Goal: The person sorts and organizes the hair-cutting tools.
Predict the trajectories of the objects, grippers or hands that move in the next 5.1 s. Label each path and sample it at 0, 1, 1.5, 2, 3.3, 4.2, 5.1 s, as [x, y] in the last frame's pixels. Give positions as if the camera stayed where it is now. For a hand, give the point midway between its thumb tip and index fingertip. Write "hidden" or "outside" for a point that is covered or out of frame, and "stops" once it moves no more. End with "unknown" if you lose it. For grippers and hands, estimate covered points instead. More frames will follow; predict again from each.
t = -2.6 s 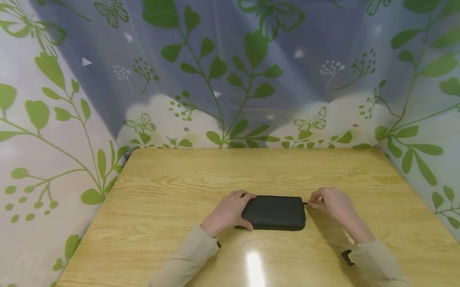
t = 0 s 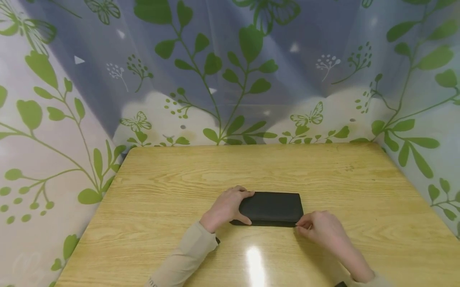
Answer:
black zippered tool case: [267, 209] [267, 209] [266, 209] [264, 206] [256, 197] stops
left hand: [252, 204] [252, 204] [252, 204] [250, 203] [243, 194] stops
right hand: [293, 225] [281, 224] [280, 223] [280, 219] [267, 209] [253, 209] [246, 208]

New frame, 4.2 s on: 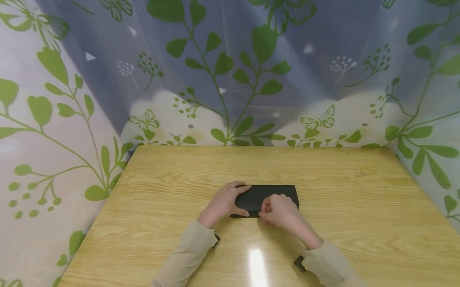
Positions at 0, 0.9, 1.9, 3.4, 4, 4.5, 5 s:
left hand: [249, 197] [249, 197] [250, 210] [236, 214] [230, 211] [226, 210] [220, 205]
right hand: [260, 212] [253, 212] [256, 204] [262, 196] stops

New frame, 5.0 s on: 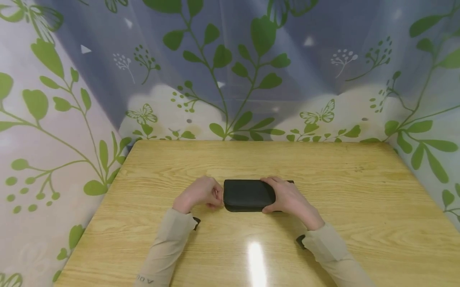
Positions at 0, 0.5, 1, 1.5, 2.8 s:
left hand: [219, 200] [216, 196] [217, 191] [217, 186] unknown

